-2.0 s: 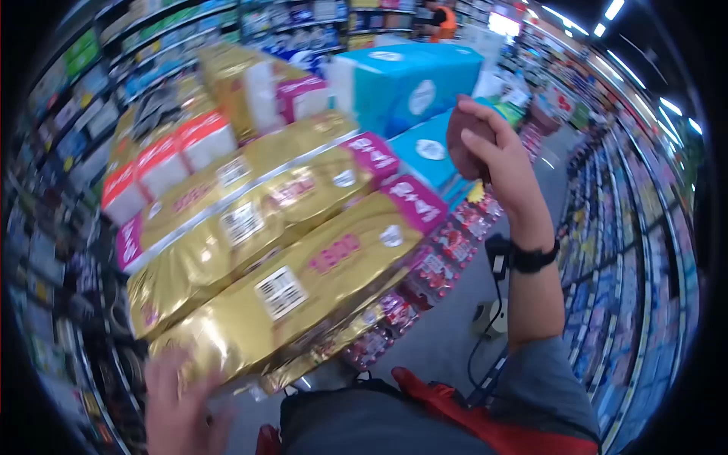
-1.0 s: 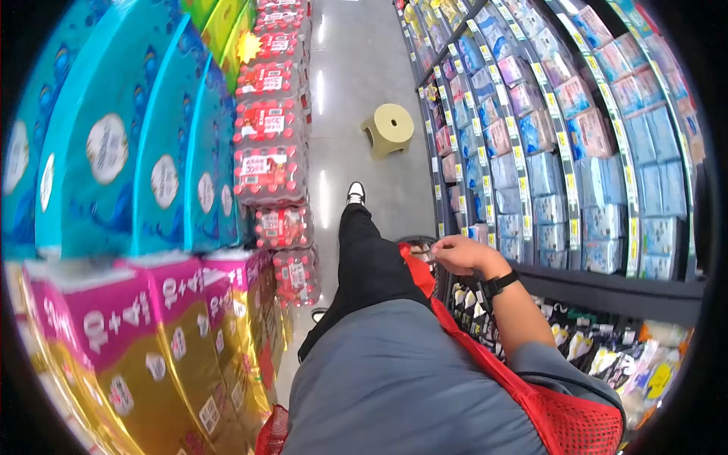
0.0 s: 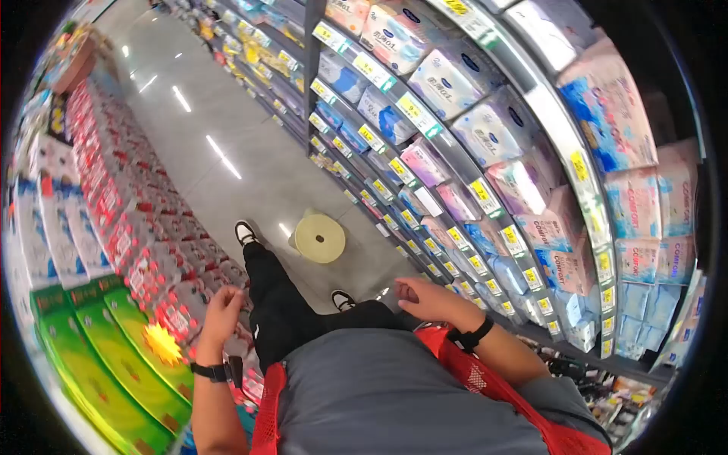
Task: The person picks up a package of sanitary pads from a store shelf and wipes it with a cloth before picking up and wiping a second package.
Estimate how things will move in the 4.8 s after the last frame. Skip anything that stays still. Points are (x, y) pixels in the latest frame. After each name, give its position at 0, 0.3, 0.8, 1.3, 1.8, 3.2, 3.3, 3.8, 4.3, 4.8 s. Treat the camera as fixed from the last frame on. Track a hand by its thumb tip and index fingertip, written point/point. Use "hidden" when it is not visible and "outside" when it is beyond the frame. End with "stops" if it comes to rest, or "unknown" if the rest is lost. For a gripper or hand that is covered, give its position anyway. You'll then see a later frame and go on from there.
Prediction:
brown cloth: (391, 299) (341, 247) (313, 238) (318, 218) (310, 212) (358, 211) (364, 210) (363, 219) (353, 199) (342, 189)
pale yellow plastic stool: (318, 238) (318, 238) (316, 234) (297, 285) (287, 283) hidden hidden hidden hidden hidden
pink and purple pad pack: hidden hidden hidden hidden hidden (427, 159) (427, 159) (427, 159) (427, 159) (396, 186)
left hand: (241, 294)/(242, 299) (272, 176)/(271, 176) (327, 213)/(330, 207) (302, 265)/(307, 265) (297, 280)/(300, 279) (353, 202)/(356, 202) (354, 207)/(359, 195) (360, 218)/(368, 209) (354, 184)/(364, 197) (343, 186)/(353, 183)
right hand: (401, 303)/(398, 285) (334, 254)/(338, 246) (308, 237)/(312, 237) (316, 218)/(317, 216) (307, 213)/(306, 211) (353, 214)/(354, 205) (359, 212)/(366, 200) (365, 232)/(377, 211) (407, 186)/(419, 175) (383, 203)/(389, 191)

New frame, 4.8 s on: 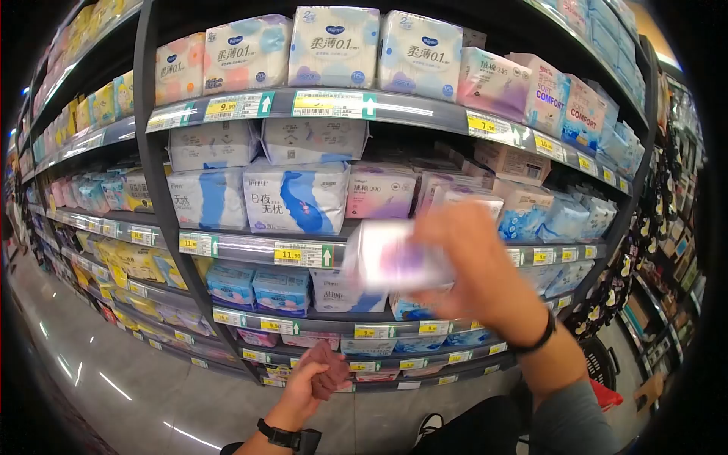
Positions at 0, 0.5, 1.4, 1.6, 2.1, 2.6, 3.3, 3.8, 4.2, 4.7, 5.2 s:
brown cloth: (325, 369) (304, 366) (330, 391) (328, 391) (346, 402) (386, 395) (359, 372) (355, 384) (352, 396) (355, 383) (352, 367)
pink and purple pad pack: (398, 257) (364, 419) (361, 394) (364, 395) (382, 400) (407, 399) (394, 382) (393, 380) (390, 385) (400, 389) (424, 325)
left hand: (323, 363)/(332, 349) (303, 360)/(309, 348) (339, 379)/(341, 378) (332, 389)/(339, 376) (362, 398)/(357, 402) (396, 400)/(387, 399) (372, 373)/(378, 373) (365, 375)/(370, 375) (358, 376)/(363, 377) (372, 383)/(368, 381) (365, 360)/(369, 365)
right hand: (412, 289)/(406, 238) (375, 429)/(363, 410) (381, 406)/(367, 380) (378, 407)/(368, 376) (398, 407)/(389, 383) (424, 402)/(416, 382) (425, 377)/(407, 365) (417, 381)/(407, 348) (416, 396)/(405, 348) (419, 381)/(413, 362) (441, 335)/(431, 291)

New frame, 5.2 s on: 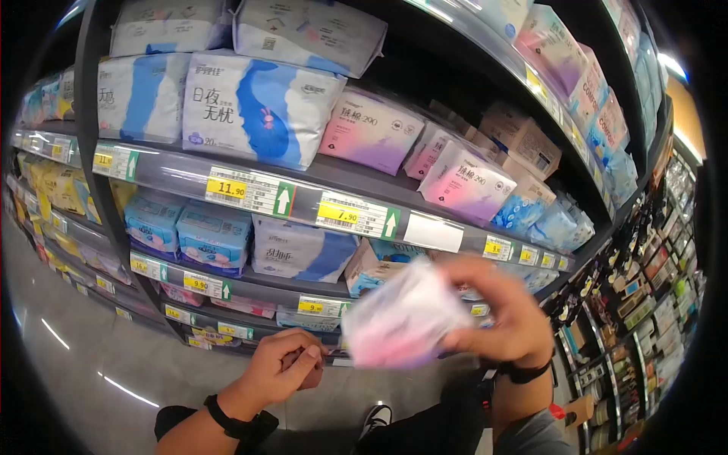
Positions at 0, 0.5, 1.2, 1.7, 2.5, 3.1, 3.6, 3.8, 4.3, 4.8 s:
brown cloth: (298, 358) (295, 365) (294, 371) (312, 380) (335, 392) (336, 396) (336, 393) (337, 390) (335, 379) (325, 377)
pink and purple pad pack: (404, 318) (395, 139) (373, 151) (381, 166) stops
pink Soft Comfort pad pack: (448, 277) (448, 277) (448, 277) (448, 277) (448, 277) (448, 277) (451, 297) (449, 318) (373, 381) (319, 446)
left hand: (316, 351)/(320, 357) (316, 358)/(315, 363) (316, 363)/(314, 366) (322, 411)/(330, 391) (340, 396)/(353, 382) (342, 400)/(354, 390) (344, 396)/(355, 386) (345, 393)/(354, 384) (342, 385)/(348, 374) (332, 379)/(339, 369)
right hand: (441, 343)/(435, 279) (423, 168)/(413, 106) (409, 162)/(409, 127) (310, 425)/(288, 380) (440, 309)/(459, 285) (459, 310)/(475, 280) (465, 313)/(488, 282) (465, 327)/(495, 290) (427, 362)/(429, 312) (408, 294)/(426, 246)

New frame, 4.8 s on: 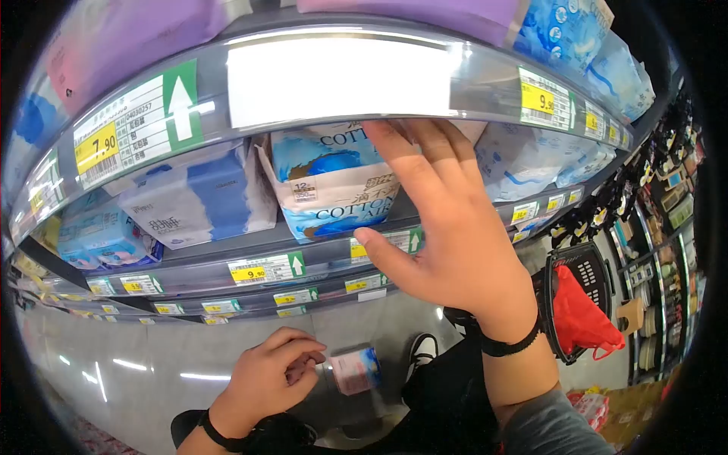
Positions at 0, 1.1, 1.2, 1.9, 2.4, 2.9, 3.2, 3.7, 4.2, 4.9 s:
brown cloth: (299, 367) (272, 360) (278, 357) hidden hidden (274, 365) (279, 368) (275, 382) hidden hidden
blue and white Cotton Air pad pack: (332, 182) (351, 350) (357, 336) (362, 358) stops
blue and white Cotton Air pad pack: hidden (293, 129) (293, 129) (312, 135) (322, 139) (326, 268) (361, 352) (348, 352) (344, 357) (353, 362)
left hand: (310, 368)/(318, 352) (291, 359)/(287, 346) (288, 361)/(289, 346) (284, 361)/(284, 346) (280, 365)/(281, 349) (277, 367)/(279, 348) (288, 370)/(289, 344) (290, 378)/(288, 360) (291, 381)/(285, 366) (296, 387)/(304, 370)
right hand: (378, 231)/(378, 124) (375, 395)/(340, 328) (356, 337)/(326, 272) (282, 117)/(287, 94) (321, 157)/(319, 103) (361, 341)/(425, 160) (381, 363)/(376, 278) (324, 365)/(345, 299) (328, 385)/(355, 300) (332, 399)/(327, 328)

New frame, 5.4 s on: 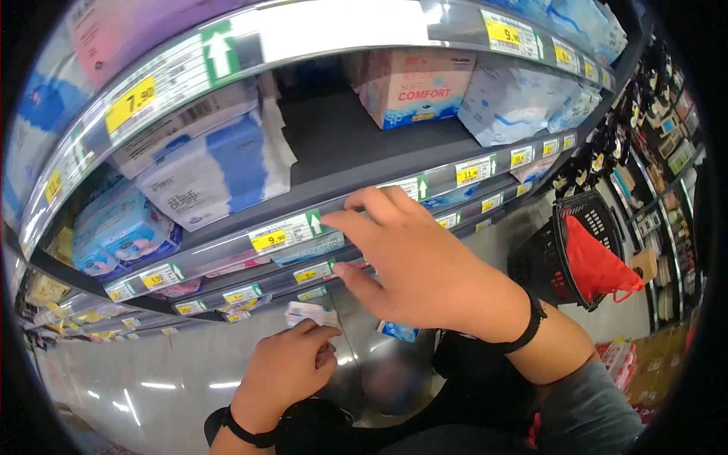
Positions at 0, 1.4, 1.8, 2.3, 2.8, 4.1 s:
brown cloth: (324, 356) hidden hidden hidden hidden (349, 283)
blue and white Cotton Air pad pack: hidden hidden hidden hidden (339, 172) (329, 330)
left hand: (330, 355)/(335, 337) (326, 356)/(331, 332) (325, 359)/(330, 336) (324, 359)/(330, 334) (319, 349)/(322, 330) (281, 319)/(317, 299)
right hand: (352, 269)/(337, 220) (284, 47)/(290, 34) (290, 53)/(291, 32) (308, 86)/(299, 55) (380, 209)/(374, 123) (342, 258)/(324, 285)

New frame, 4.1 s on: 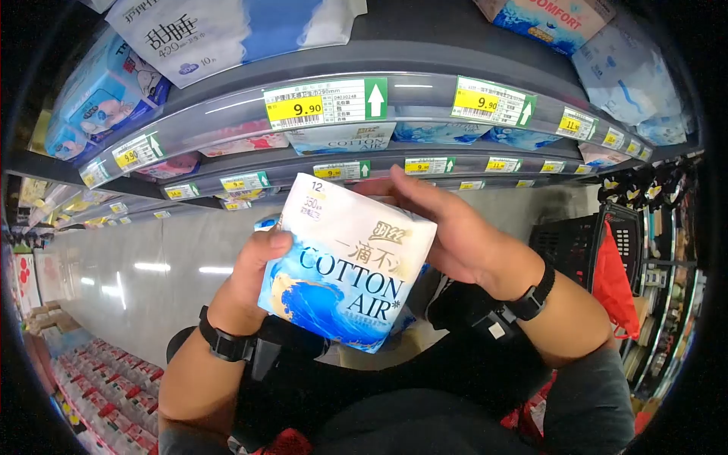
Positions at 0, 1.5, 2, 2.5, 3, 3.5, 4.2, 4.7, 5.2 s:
brown cloth: (392, 202) (426, 168) (437, 188) (357, 265) (384, 275) (376, 327) (380, 316) (395, 308) (426, 275)
blue and white Cotton Air pad pack: (347, 262) (361, 268) (344, 252) (312, 246) (328, 255) (343, 272) (344, 271) (333, 276) (325, 273)
left hand: (284, 235)/(339, 212) (274, 214)/(339, 206) (268, 214)/(327, 200) (272, 213)/(343, 195) (299, 226)/(358, 210) (296, 235)/(363, 237) (309, 238)/(369, 235) (262, 234)/(340, 218) (247, 220)/(326, 212)
right hand: (396, 165)/(354, 195) (458, 132)/(410, 139) (455, 198)/(425, 157) (376, 328)/(345, 270) (359, 344)/(358, 254) (355, 335)/(346, 315) (351, 324)/(348, 310) (372, 316)/(370, 308) (374, 288)/(400, 287)

